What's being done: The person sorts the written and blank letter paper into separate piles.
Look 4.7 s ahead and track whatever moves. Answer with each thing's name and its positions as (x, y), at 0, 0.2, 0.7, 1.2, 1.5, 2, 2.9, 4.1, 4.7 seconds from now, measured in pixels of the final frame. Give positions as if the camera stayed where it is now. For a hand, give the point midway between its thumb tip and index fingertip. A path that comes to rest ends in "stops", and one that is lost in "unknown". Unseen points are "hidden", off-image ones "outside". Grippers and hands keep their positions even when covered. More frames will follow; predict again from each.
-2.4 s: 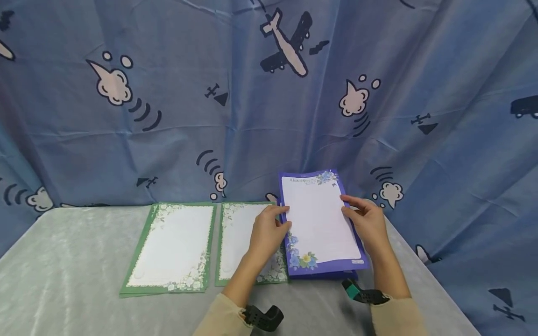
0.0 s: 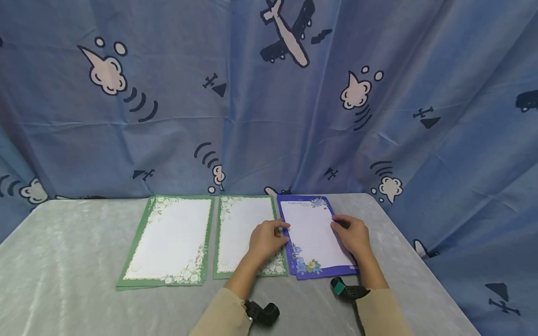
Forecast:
left hand: (298, 232) (300, 234) (300, 234) (290, 228) (259, 221) (233, 224) stops
right hand: (343, 219) (343, 220) (341, 220) (339, 219) (340, 218) (340, 219) (309, 210) (283, 228) (284, 224)

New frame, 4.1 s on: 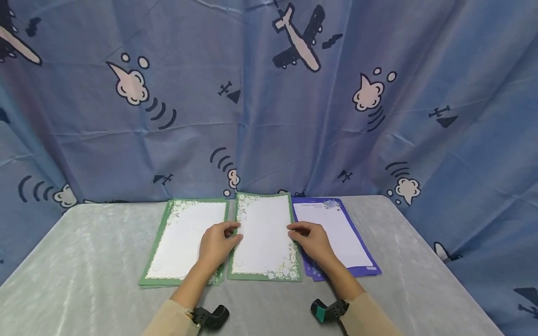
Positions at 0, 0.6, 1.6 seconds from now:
green-bordered floral letter paper: (265, 235) (265, 235) (219, 233)
left hand: (251, 230) (250, 226) (202, 223)
right hand: (298, 230) (298, 226) (254, 221)

